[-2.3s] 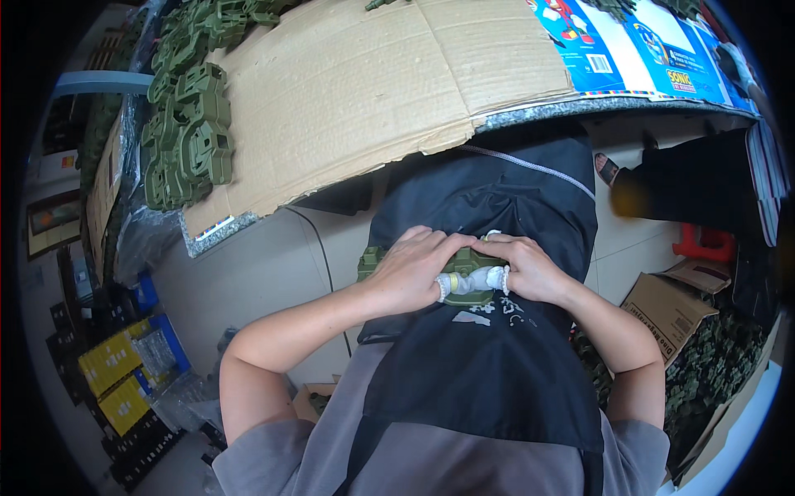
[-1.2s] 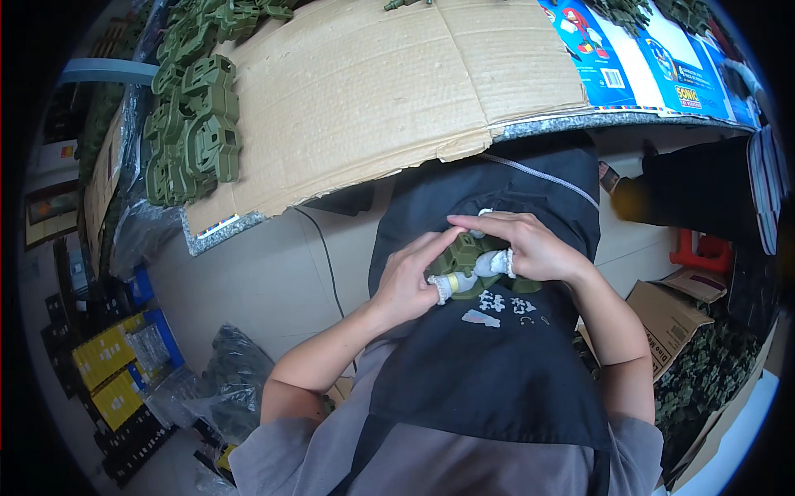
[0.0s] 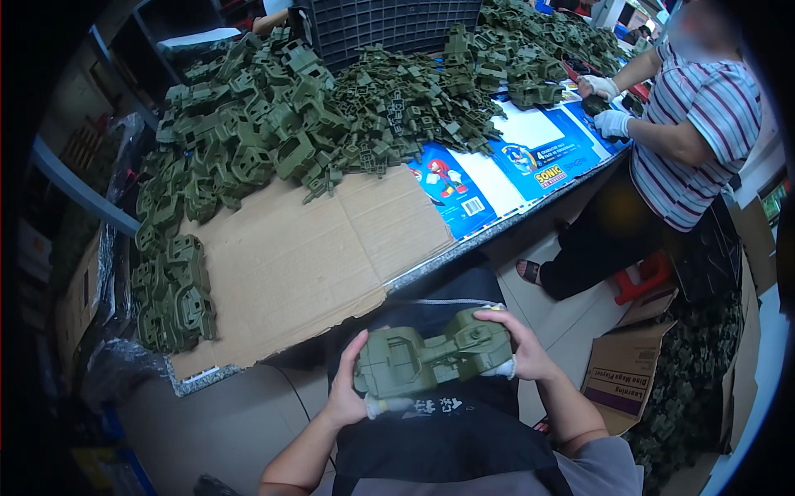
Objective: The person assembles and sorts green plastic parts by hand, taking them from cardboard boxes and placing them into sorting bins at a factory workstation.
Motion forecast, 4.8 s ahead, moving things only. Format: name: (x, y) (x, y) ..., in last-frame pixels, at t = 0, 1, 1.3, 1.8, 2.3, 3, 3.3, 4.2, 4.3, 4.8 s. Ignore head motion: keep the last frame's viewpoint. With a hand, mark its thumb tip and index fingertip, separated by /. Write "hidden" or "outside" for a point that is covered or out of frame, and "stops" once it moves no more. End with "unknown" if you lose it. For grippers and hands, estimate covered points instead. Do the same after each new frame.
green plastic toy vehicle body: (432, 355) (532, 126) (531, 130) (531, 130) (531, 130) (531, 130) (531, 130) hidden hidden hidden
green toy vehicle half shell: hidden (208, 298) (197, 274) (353, 340) (333, 359) (372, 382) (378, 386) (371, 374) (368, 371) (380, 375)
green toy vehicle half shell: hidden (213, 279) (191, 236) (334, 301) (357, 263) stops
left hand: (407, 407)/(364, 330) (191, 304)/(178, 295) (221, 300)/(172, 289) (359, 370)/(292, 309) (307, 378)/(333, 324) (385, 383)/(391, 344) (393, 392)/(396, 349) (361, 349)/(375, 341) (354, 342)/(372, 334) (366, 354)/(387, 353)
right hand: (479, 373)/(475, 316) (536, 165)/(564, 145) (381, 290)/(373, 242) (389, 355)/(374, 279) (423, 175)/(422, 149) (439, 362)/(416, 349) (446, 366)/(415, 354) (464, 143)/(452, 123) (467, 142)/(456, 122) (429, 408)/(411, 397)

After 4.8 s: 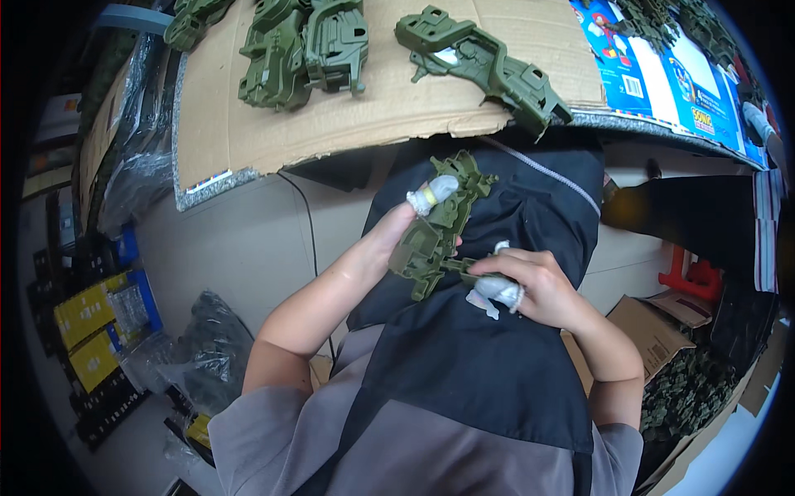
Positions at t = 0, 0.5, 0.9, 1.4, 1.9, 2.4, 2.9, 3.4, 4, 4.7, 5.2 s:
green toy vehicle half shell: (441, 226) (445, 237) (442, 234) (385, 146) (386, 164) (446, 263) (443, 269) (465, 248) (466, 250) (483, 234) (520, 234)
green toy vehicle half shell: (484, 68) (484, 68) (484, 68) (489, 93) (374, 135) (460, 249) (453, 255) (463, 230) (462, 237) (481, 220) (530, 222)
small green plastic part: (460, 267) (443, 277) hidden hidden hidden hidden hidden hidden hidden hidden hidden
left hand: (435, 193)/(458, 201) (443, 208)/(452, 198) (438, 204)/(452, 192) (388, 166)/(350, 97) (357, 156)/(372, 118) (441, 264)/(487, 214) (438, 267)/(477, 222) (437, 263)/(440, 193) (446, 269)/(455, 200) (464, 263)/(456, 171) (512, 263)/(552, 190)
right hand: (490, 295)/(478, 273) (473, 291)/(461, 282) (473, 286)/(451, 272) (510, 187)/(544, 114) (476, 218)/(478, 148) (499, 280)/(481, 220) (489, 272)/(475, 236) (507, 246)/(508, 184) (460, 268)/(457, 198) (510, 227)/(497, 160) (557, 245)/(580, 172)

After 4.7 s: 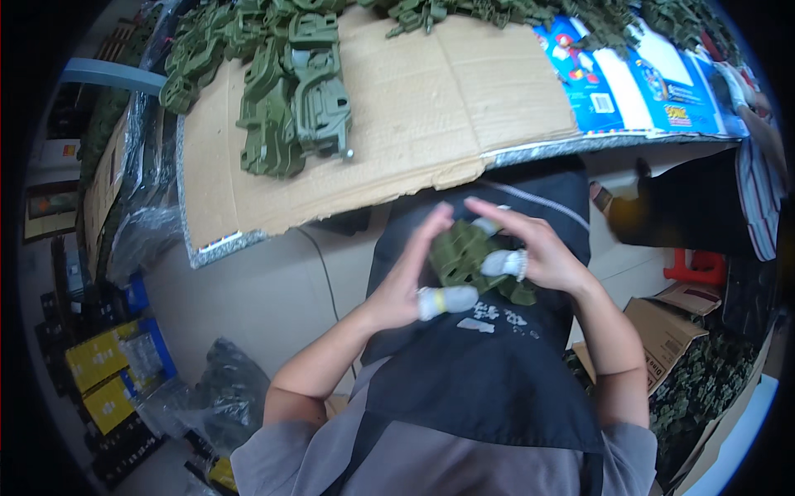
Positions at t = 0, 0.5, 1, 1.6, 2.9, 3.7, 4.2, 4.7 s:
green toy vehicle half shell: (478, 265) (510, 262) (566, 197) (681, 65) stops
green toy vehicle half shell: (473, 254) (515, 251) (565, 184) (682, 62) stops
green toy vehicle half shell: (270, 112) (270, 112) (270, 112) (270, 112) (362, 212) (425, 278) (433, 285) (434, 287)
small green plastic part: hidden hidden hidden hidden hidden (491, 320) (474, 260) (473, 264)
left hand: (462, 296)/(445, 213) (503, 291)/(531, 221) (510, 233)/(489, 115) (364, 160)/(331, 92) (324, 213)/(371, 174) (426, 245)/(443, 250) (450, 276)/(464, 252) (456, 285)/(468, 253)
right hand: (501, 258)/(480, 199) (543, 270)/(552, 203) (624, 249)/(660, 195) (597, 59)/(628, 23) (573, 48)/(574, 14) (509, 323)/(496, 305) (496, 274)/(481, 261) (503, 281)/(482, 263)

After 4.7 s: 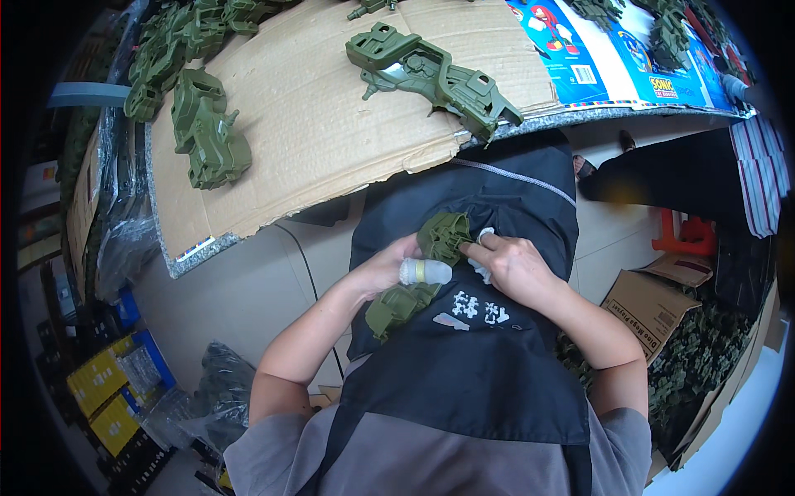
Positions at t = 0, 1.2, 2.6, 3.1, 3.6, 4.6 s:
green toy vehicle half shell: (419, 275) (387, 234) (440, 263) (436, 254) (319, 202) (359, 240)
green toy vehicle half shell: (431, 81) (431, 81) (431, 81) (431, 81) (441, 68) (335, 215)
small green plastic part: hidden (590, 10) (452, 297) hidden hidden hidden
left hand: (441, 272)/(452, 237) (376, 196)/(407, 201) (434, 232)/(444, 222) (429, 226)/(440, 218) (317, 212)/(299, 166) (325, 241)/(322, 181)
right hand: (490, 264)/(468, 247) (596, 24)/(594, 14) (485, 306)/(471, 300) (474, 295)/(452, 293) (480, 134)/(479, 70) (423, 280)/(401, 204)

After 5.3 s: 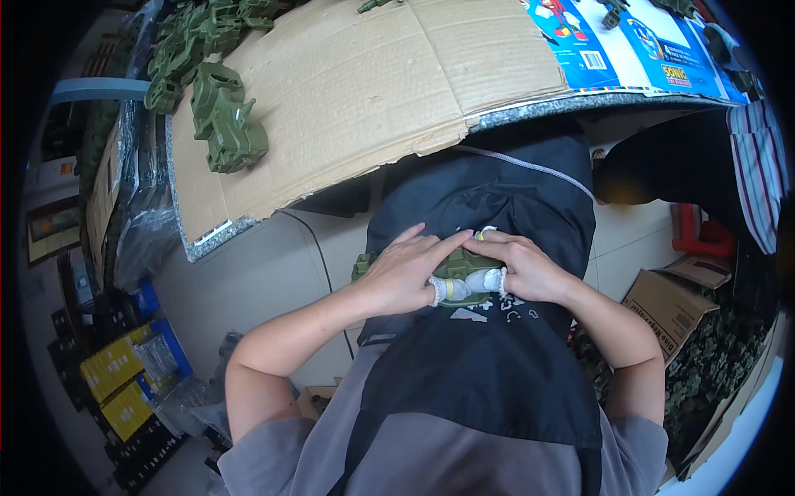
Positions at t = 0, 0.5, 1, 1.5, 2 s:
green toy vehicle half shell: (445, 280) (458, 256) (449, 259) (489, 227) (506, 224)
green toy vehicle half shell: (450, 267) (458, 243) (447, 248) (492, 206) (503, 211)
left hand: (437, 285)/(465, 229) (415, 275)/(406, 206) (434, 275)/(435, 219) (470, 272)/(408, 153) (455, 279)/(439, 159)
right hand: (493, 277)/(464, 242) (513, 260)/(502, 215) (464, 262)/(432, 208) (511, 225)/(514, 136) (530, 247)/(539, 149)

